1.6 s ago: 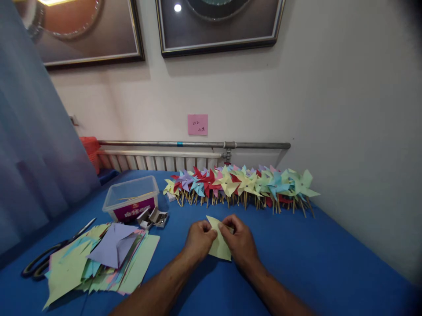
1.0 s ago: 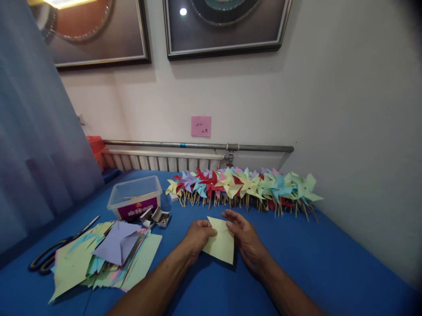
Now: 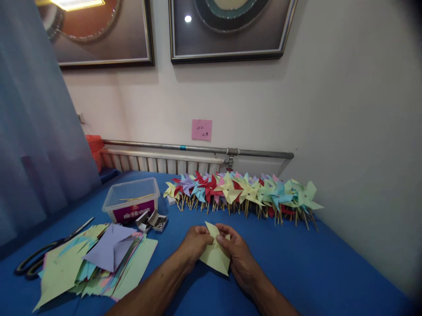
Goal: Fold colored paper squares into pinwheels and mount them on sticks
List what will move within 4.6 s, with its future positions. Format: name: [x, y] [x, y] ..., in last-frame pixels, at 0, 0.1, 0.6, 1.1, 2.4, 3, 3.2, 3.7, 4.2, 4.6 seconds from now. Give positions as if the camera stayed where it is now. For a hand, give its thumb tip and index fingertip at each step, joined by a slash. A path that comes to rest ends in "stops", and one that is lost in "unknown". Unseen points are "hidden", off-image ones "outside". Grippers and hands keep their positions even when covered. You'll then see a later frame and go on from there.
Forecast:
pale yellow paper pinwheel: [216, 248] [215, 249] [215, 249] [216, 248] [215, 242] [215, 242] [215, 240] stops
left hand: [214, 241]/[212, 239] [214, 241]/[211, 239] [216, 239]/[209, 239] [218, 238]/[210, 239] [216, 234]/[208, 235] [216, 234]/[209, 235] [216, 233]/[209, 236] [216, 231]/[209, 236] stops
right hand: [217, 234]/[218, 228] [216, 235]/[219, 231] [215, 235]/[219, 236] [214, 234]/[219, 234] [221, 228]/[219, 232] [216, 230]/[213, 232] [216, 231]/[214, 230] stops

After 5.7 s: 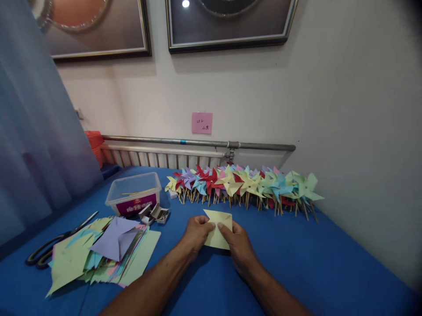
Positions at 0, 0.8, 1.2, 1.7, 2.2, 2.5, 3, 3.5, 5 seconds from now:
pale yellow paper pinwheel: [218, 229] [218, 232] [219, 234] [218, 232] [218, 233] [218, 232] [217, 230] [210, 224] [212, 226]
left hand: [218, 223]/[211, 226] [216, 225]/[210, 228] [216, 227]/[211, 229] [219, 224]/[212, 228] [221, 227]/[212, 228] [219, 227]/[212, 228] [217, 225]/[214, 225] [210, 220]/[209, 219] [213, 222]/[210, 220]
right hand: [218, 221]/[215, 218] [219, 221]/[221, 221] [217, 223]/[222, 223] [217, 222]/[221, 222] [219, 221]/[222, 221] [218, 222]/[221, 221] [219, 220]/[222, 217] [222, 227]/[216, 220] [222, 231]/[216, 225]

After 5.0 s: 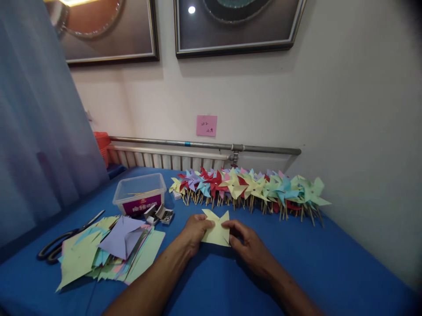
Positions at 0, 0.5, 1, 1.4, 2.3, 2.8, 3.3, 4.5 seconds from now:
left hand: [217, 224]/[214, 222] [219, 228]/[218, 229] [220, 229]/[219, 228] [221, 229]/[218, 229] [225, 229]/[218, 230] [224, 231]/[221, 230] [221, 228]/[220, 228] [220, 227]/[220, 226]
right hand: [227, 234]/[220, 228] [225, 225]/[223, 232] [223, 226]/[225, 230] [223, 227]/[225, 232] [224, 229]/[226, 233] [223, 230]/[226, 234] [223, 227]/[225, 233] [223, 226]/[225, 230]

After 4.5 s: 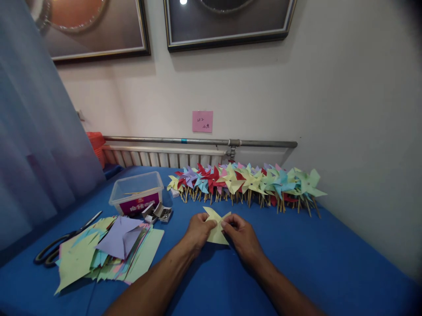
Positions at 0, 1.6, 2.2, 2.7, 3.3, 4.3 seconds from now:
right hand: [221, 221]/[223, 226] [223, 221]/[225, 226] [225, 225]/[226, 228] [222, 224]/[227, 230] [222, 224]/[227, 229] [219, 220]/[221, 211]

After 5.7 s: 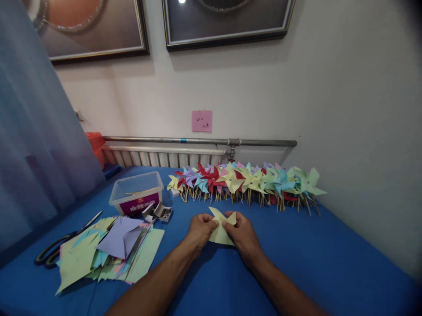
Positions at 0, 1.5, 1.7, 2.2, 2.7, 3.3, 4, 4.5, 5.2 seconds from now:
pale yellow paper pinwheel: [221, 227] [214, 223] [210, 218] [211, 215] [213, 215] [215, 217] [218, 219] [220, 224] [220, 222]
left hand: [222, 221]/[216, 224] [216, 218]/[210, 219] [211, 213]/[205, 215] [215, 214]/[208, 215] [215, 214]/[210, 218] [216, 218]/[210, 220] [220, 219]/[217, 219] [222, 221]/[215, 223] [208, 212]/[207, 217]
right hand: [222, 221]/[223, 214] [226, 220]/[226, 208] [222, 232]/[212, 225] [217, 223]/[215, 225] [222, 219]/[220, 225] [220, 221]/[220, 229] [219, 218]/[217, 217] stops

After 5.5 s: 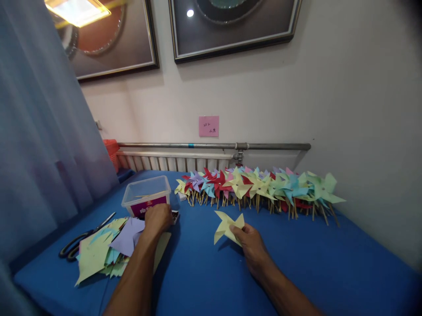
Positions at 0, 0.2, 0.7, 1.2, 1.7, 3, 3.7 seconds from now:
left hand: [169, 212]/[169, 215] [170, 216]/[170, 216] [171, 220]/[170, 220] [174, 220]/[172, 221] [171, 217]/[169, 216] [206, 226]/[207, 230] [221, 229]/[223, 232]

